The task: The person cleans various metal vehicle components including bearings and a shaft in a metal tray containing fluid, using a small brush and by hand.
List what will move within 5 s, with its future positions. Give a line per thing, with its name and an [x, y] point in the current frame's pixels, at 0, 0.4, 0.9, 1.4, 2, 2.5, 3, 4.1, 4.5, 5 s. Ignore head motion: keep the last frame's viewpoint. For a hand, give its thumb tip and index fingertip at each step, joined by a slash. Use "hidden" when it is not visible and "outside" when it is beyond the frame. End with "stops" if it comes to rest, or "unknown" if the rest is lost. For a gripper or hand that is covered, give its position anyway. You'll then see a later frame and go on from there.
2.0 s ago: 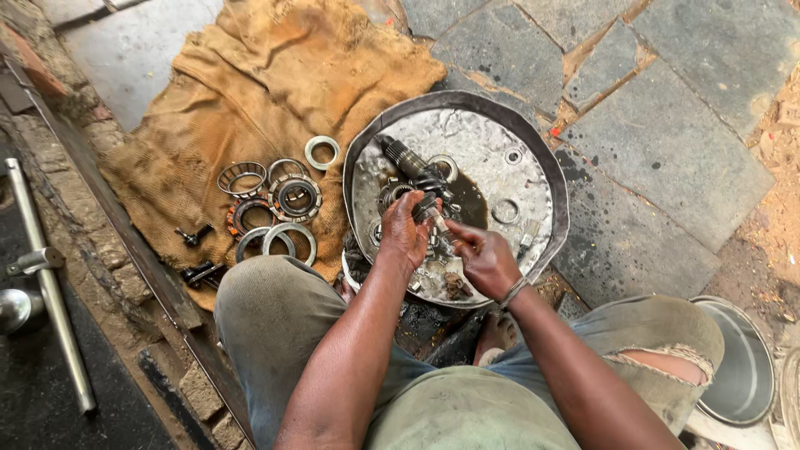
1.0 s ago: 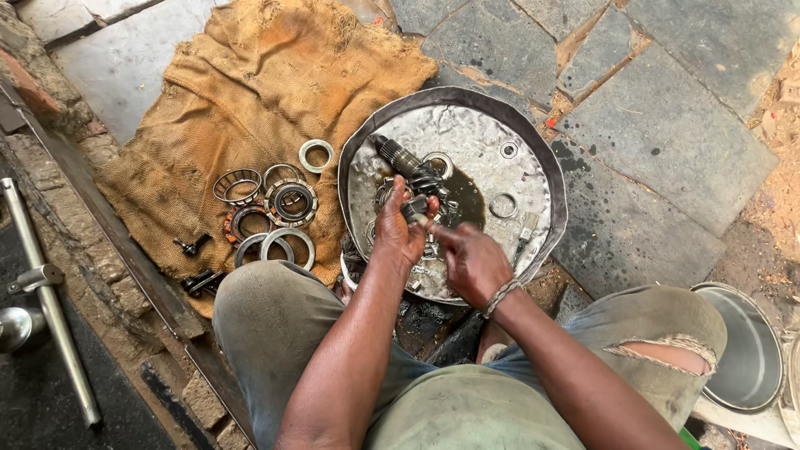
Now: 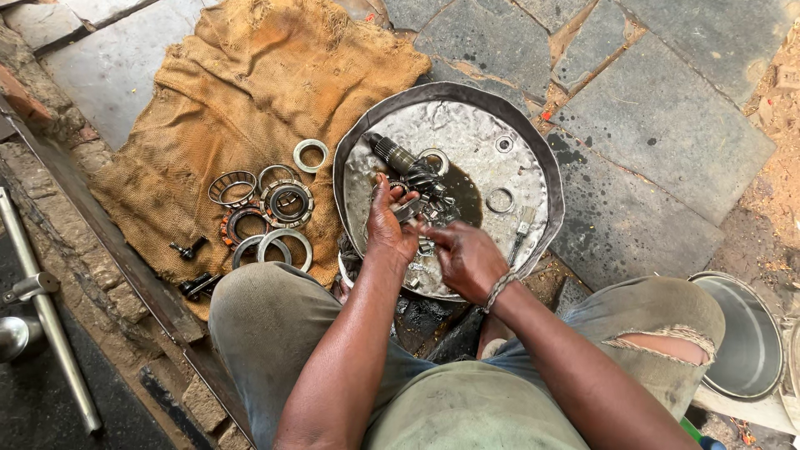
small steel bearing race: [408, 209] [406, 204] [402, 201] [398, 203] [396, 205] [392, 209] [397, 212] [395, 217] [410, 223] [418, 224]
white toothbrush: [419, 225] [419, 217] [419, 212] [417, 214] [409, 229] [406, 230] [414, 218] [423, 246] [441, 243] [449, 252]
left hand: [376, 176]/[396, 188] [362, 182]/[399, 185] [359, 184]/[391, 183] [351, 190]/[388, 184] [343, 184]/[386, 187] [340, 197]/[383, 192] [341, 180]/[385, 189] [338, 190]/[383, 189] [355, 178]/[400, 184] [371, 179]/[405, 187]
right hand: [446, 246]/[424, 227] [442, 246]/[422, 228] [446, 246]/[427, 226] [443, 247]/[420, 226] [434, 248]/[416, 236] [436, 252]/[418, 239] [451, 250]/[421, 222] [443, 259]/[427, 250] [447, 259]/[441, 258] [451, 256]/[442, 257]

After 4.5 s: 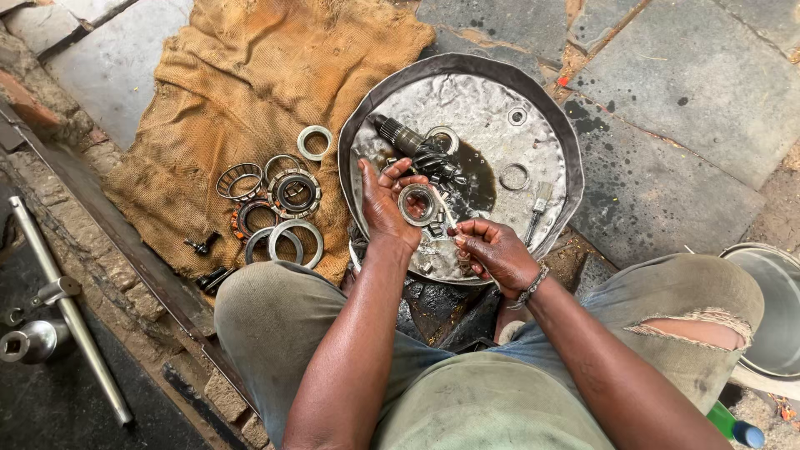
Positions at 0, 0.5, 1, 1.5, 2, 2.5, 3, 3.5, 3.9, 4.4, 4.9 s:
small steel bearing race: [418, 204] [426, 204] [444, 218] [451, 229] [450, 218] [477, 207] [464, 200] [448, 190] [468, 172] [469, 184] [465, 190]
white toothbrush: [451, 222] [461, 231] [471, 231] [460, 215] [416, 214] [402, 219] [390, 214] [407, 205] [442, 199] [440, 209] [437, 220]
left hand: [358, 159]/[405, 162] [374, 160]/[411, 166] [394, 168]/[430, 177] [451, 204]/[447, 213] [399, 197]/[414, 205] [396, 203]/[406, 210] [398, 207]/[405, 213] [434, 201]/[412, 185] [466, 198]/[460, 162] [451, 188]/[456, 184] [444, 186]/[452, 194]
right hand: [458, 238]/[453, 237] [462, 235]/[453, 236] [462, 228]/[455, 234] [441, 242]/[449, 236] [445, 237]/[443, 235] [476, 214]/[476, 217] [452, 231]/[456, 236] [450, 191]/[447, 188] [472, 195]/[472, 154] [472, 205]/[480, 168] [464, 209]/[482, 178]

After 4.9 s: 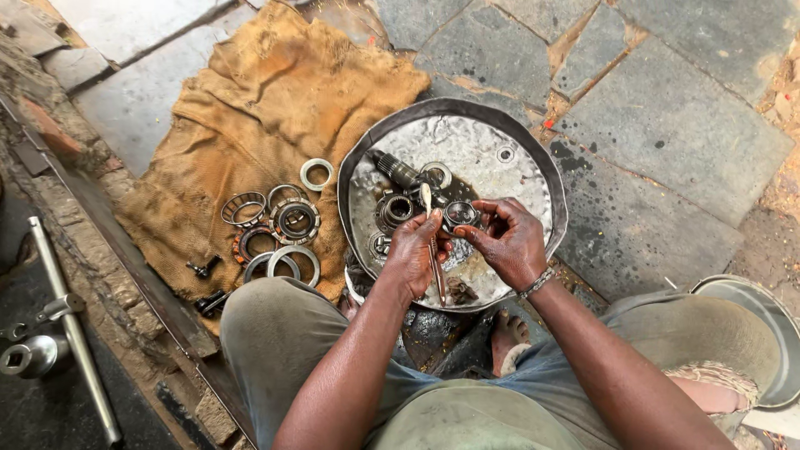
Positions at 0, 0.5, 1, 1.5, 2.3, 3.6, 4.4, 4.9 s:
small steel bearing race: [460, 216] [454, 229] [476, 213] [465, 217] [465, 223] [461, 241] [322, 234] [312, 253]
white toothbrush: [434, 244] [427, 242] [410, 239] [417, 222] [445, 210] [380, 213] [363, 262] [393, 235]
left hand: [441, 212]/[448, 220] [437, 219]/[439, 231] [444, 223]/[446, 220] [461, 234]/[459, 224] [458, 239]/[453, 229] [404, 262]/[406, 260] [412, 281]/[403, 284] [397, 264]/[395, 268]
right hand: [459, 233]/[475, 205] [450, 244]/[458, 216] [485, 219]/[480, 212] [473, 229]/[469, 213] [464, 238]/[466, 208] [448, 243]/[460, 230] [330, 237]/[329, 208] [411, 274]/[410, 278]

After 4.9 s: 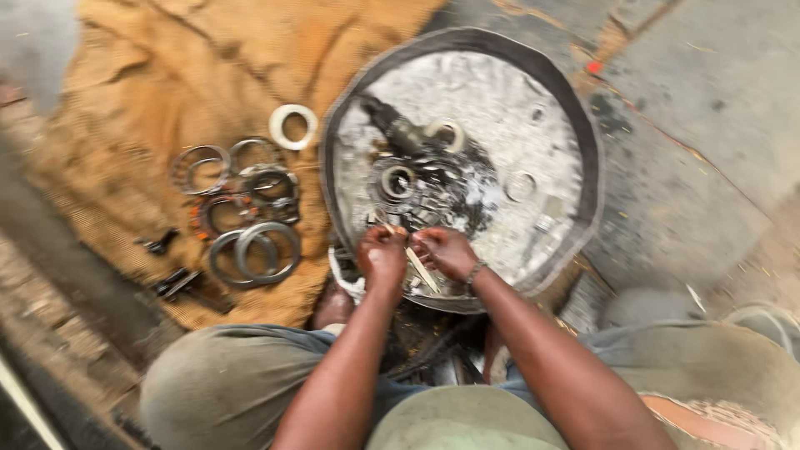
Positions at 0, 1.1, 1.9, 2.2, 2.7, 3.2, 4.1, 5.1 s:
white toothbrush: [414, 260] [526, 219] [511, 213] stops
thin steel spacer ring: [520, 186] [520, 186] [520, 186] [520, 186] [529, 196] [496, 225] [531, 286] [548, 290]
left hand: [402, 231]/[399, 235] [428, 240]/[424, 235] [426, 247]/[420, 242] [428, 248]/[423, 245] [432, 252]/[426, 249] [448, 232]/[431, 208] [541, 272]/[545, 257] [534, 280]/[532, 257]
right hand: [417, 238]/[414, 239] [516, 240]/[523, 238] [471, 249]/[463, 237] [467, 242]/[466, 212] [507, 232]/[517, 217] [494, 228]/[481, 212] [514, 229]/[510, 227] [510, 242]/[505, 244]

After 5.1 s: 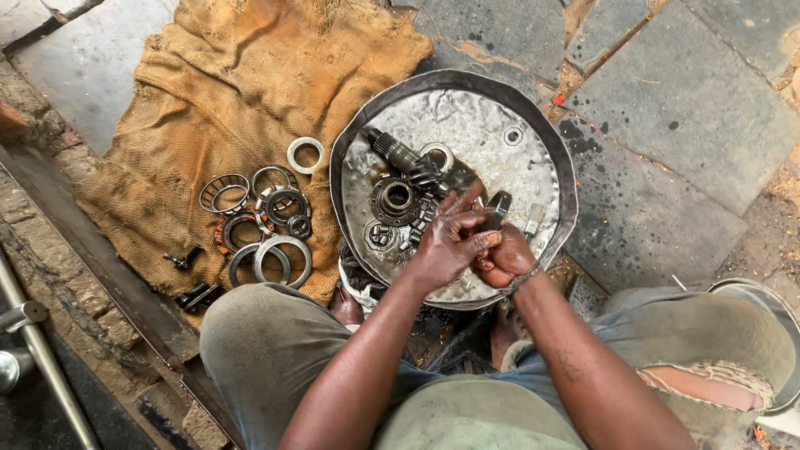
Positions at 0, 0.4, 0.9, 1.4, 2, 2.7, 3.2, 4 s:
thin steel spacer ring: [496, 211] [494, 212] [481, 216] [473, 209] [490, 208] [462, 213] [443, 215] [453, 222]
small dark oily rag: hidden hidden hidden hidden hidden [475, 215] [455, 230] [454, 239]
left hand: [497, 239]/[494, 222] [501, 236]/[487, 193] [486, 222]/[492, 213] [476, 222]/[483, 209] [487, 240]/[484, 217] [448, 216]/[443, 210] [440, 200]/[435, 189] [443, 201]/[462, 224]
right hand: [477, 217]/[472, 219] [478, 214]/[471, 218] [474, 208]/[464, 217] [464, 210]/[456, 220] [473, 211]/[461, 211] [459, 213]/[465, 212] [447, 225]/[442, 210] [459, 221]/[454, 198]

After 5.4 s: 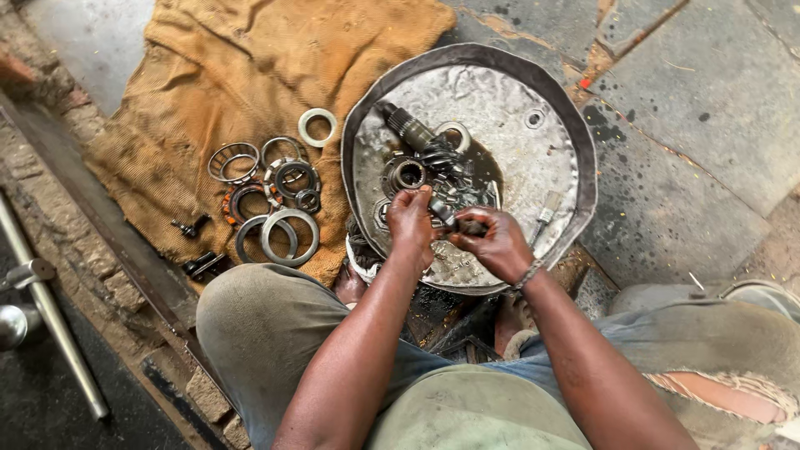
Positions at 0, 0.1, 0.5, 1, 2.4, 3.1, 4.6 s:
thin steel spacer ring: [442, 211] [444, 210] [447, 196] [447, 182] [457, 200] [457, 197] [470, 205]
small dark oily rag: [472, 226] [474, 223] [481, 202] [480, 178] [489, 211] [489, 214] [483, 209]
left hand: [425, 188]/[426, 197] [426, 188]/[428, 197] [418, 185]/[420, 187] [413, 192]/[419, 192] [441, 197]/[446, 195] [440, 197]/[442, 189] [488, 229]/[474, 222]
right hand: [452, 243]/[455, 225] [452, 236]/[454, 221] [465, 201]/[467, 183] [465, 182]/[467, 171] [481, 197]/[474, 194] [478, 208]/[473, 191] [473, 219]/[476, 196]

